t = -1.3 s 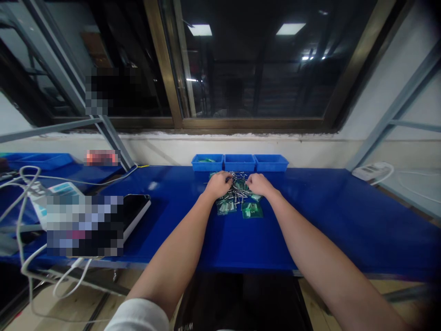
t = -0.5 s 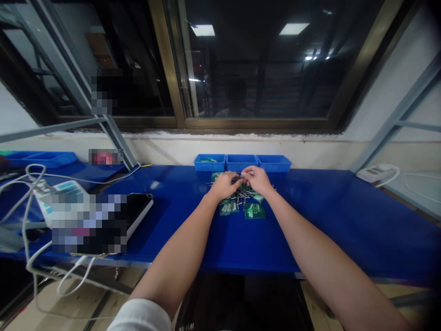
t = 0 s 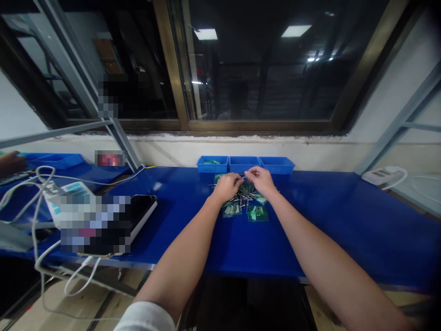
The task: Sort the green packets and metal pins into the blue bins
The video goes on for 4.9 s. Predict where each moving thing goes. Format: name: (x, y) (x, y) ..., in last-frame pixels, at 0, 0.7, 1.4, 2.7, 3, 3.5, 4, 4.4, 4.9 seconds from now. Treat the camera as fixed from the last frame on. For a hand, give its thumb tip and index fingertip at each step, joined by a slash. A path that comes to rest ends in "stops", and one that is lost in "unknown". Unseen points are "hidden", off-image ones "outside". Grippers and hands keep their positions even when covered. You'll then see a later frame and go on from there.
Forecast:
left hand: (242, 181)/(242, 183) (238, 180)/(239, 181) (233, 178)/(234, 173) (235, 181)/(236, 178) (235, 181)/(236, 177) (244, 188)/(241, 183) stops
right hand: (245, 173)/(247, 174) (246, 178)/(245, 176) (262, 174)/(262, 163) (260, 177)/(265, 166) (260, 177)/(263, 164) (243, 188)/(243, 184) (246, 183)/(247, 179) (247, 184)/(250, 184) (248, 181)/(249, 183)

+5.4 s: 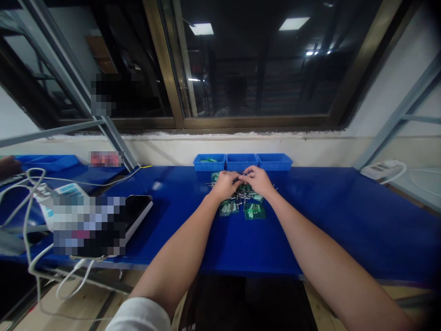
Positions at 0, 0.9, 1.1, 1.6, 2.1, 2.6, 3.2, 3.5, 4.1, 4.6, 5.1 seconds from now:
green packet: (242, 187) (242, 187) (242, 187) (242, 187) (244, 183) (244, 177) (236, 176) (239, 174) (231, 171) (221, 168) (214, 164)
left hand: (243, 181)/(245, 183) (234, 173)/(229, 164) (234, 174)/(230, 165) (236, 178)/(231, 169) (242, 186)/(237, 176) (241, 181)/(236, 173) (236, 176)/(238, 173) (239, 177)/(238, 172) (229, 171)/(223, 166) (217, 168)/(216, 164) (217, 165)/(207, 155)
right hand: (239, 178)/(244, 175) (250, 173)/(249, 164) (250, 173)/(252, 160) (251, 171)/(252, 165) (241, 186)/(243, 180) (246, 176)/(250, 175) (242, 178)/(244, 175) (241, 176)/(244, 173) (245, 175)/(246, 170) (244, 179)/(242, 175) (243, 180)/(241, 177)

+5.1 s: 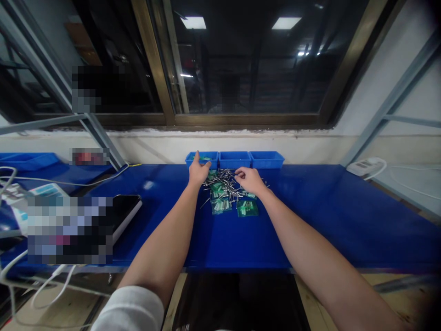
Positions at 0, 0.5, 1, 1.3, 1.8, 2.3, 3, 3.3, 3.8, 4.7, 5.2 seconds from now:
green packet: (247, 209) (247, 209) (247, 209) (247, 209) (243, 203) (240, 191) (235, 179) (233, 174) (220, 174) (206, 158) hidden
left hand: (210, 163)/(200, 153) (229, 177)/(231, 175) (226, 179)/(231, 177) (225, 178)/(230, 175) (229, 177)/(231, 173) (235, 200)/(228, 174) (235, 184)/(234, 178) (230, 175)/(231, 172) (218, 167)/(220, 167) (210, 164)/(206, 158) (212, 181)/(215, 180)
right hand: (236, 177)/(234, 175) (226, 191)/(229, 185) (228, 187)/(229, 188) (231, 192)/(233, 183) (235, 196)/(235, 187) (241, 203)/(239, 185) (238, 183)/(239, 176) (234, 174)/(237, 173) (232, 172)/(234, 165) (233, 177)/(233, 174) (235, 178)/(236, 175)

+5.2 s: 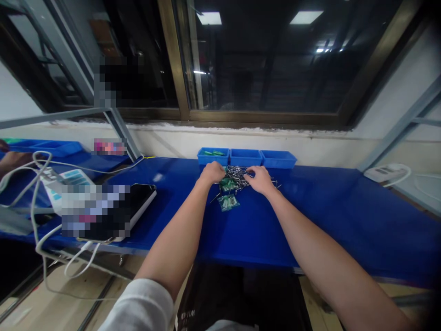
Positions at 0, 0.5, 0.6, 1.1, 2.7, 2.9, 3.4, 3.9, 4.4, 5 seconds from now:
green packet: (227, 183) (228, 180) (228, 180) (230, 172) hidden (219, 156) (218, 154) hidden hidden hidden
green packet: (228, 202) (228, 202) (228, 202) (228, 202) (228, 202) (228, 202) (228, 202) (229, 200) (238, 174) (241, 166)
left hand: (223, 176)/(225, 176) (234, 185)/(225, 183) (234, 187)/(225, 184) (229, 183)/(230, 179) unknown
right hand: (245, 175)/(246, 172) (244, 176)/(245, 173) (244, 176)/(245, 174) (243, 177)/(244, 174) (243, 173)/(243, 169) (243, 174)/(243, 170) (245, 174)/(243, 170) (227, 213)/(225, 198) (235, 176)/(235, 173) (243, 169)/(244, 163)

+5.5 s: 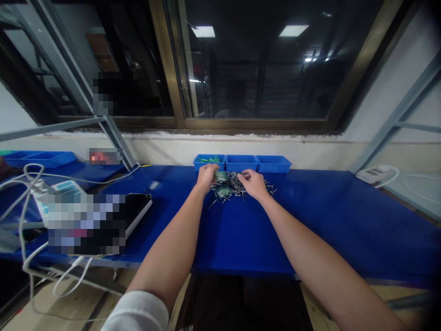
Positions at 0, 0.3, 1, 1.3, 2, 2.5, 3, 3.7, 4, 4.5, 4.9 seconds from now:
green packet: (220, 175) (214, 169) (212, 160) hidden hidden hidden hidden hidden hidden hidden hidden
green packet: (224, 193) (224, 193) (224, 193) (224, 193) (224, 191) (224, 183) (232, 176) (220, 175) (212, 170) (216, 160) hidden
left hand: (219, 168)/(217, 171) (211, 164)/(211, 163) (216, 180)/(217, 179) (213, 184)/(216, 183) (224, 196)/(220, 192) (222, 191)/(222, 181) (236, 180)/(237, 176) (218, 170)/(217, 170) (208, 163)/(209, 165) (216, 168)/(212, 157) (217, 175)/(213, 172)

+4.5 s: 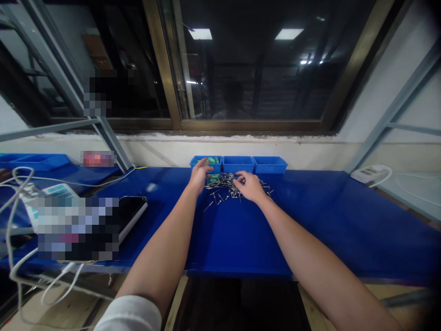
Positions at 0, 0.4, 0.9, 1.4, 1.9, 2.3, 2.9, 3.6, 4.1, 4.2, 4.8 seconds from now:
green packet: (214, 179) (214, 179) (216, 179) (233, 175) (234, 174) (230, 175) (219, 180) (209, 161) stops
left hand: (212, 169)/(208, 158) (213, 176)/(210, 173) (216, 180)/(216, 176) (231, 176)/(234, 170) (232, 177)/(232, 174) (228, 176)/(227, 166) (217, 169)/(217, 174) (210, 175)/(207, 172) (214, 179)/(212, 179) stops
right hand: (235, 181)/(234, 175) (239, 179)/(239, 176) (238, 180)/(238, 177) (236, 178)/(234, 176) (236, 177)/(236, 177) (234, 178)/(238, 183) stops

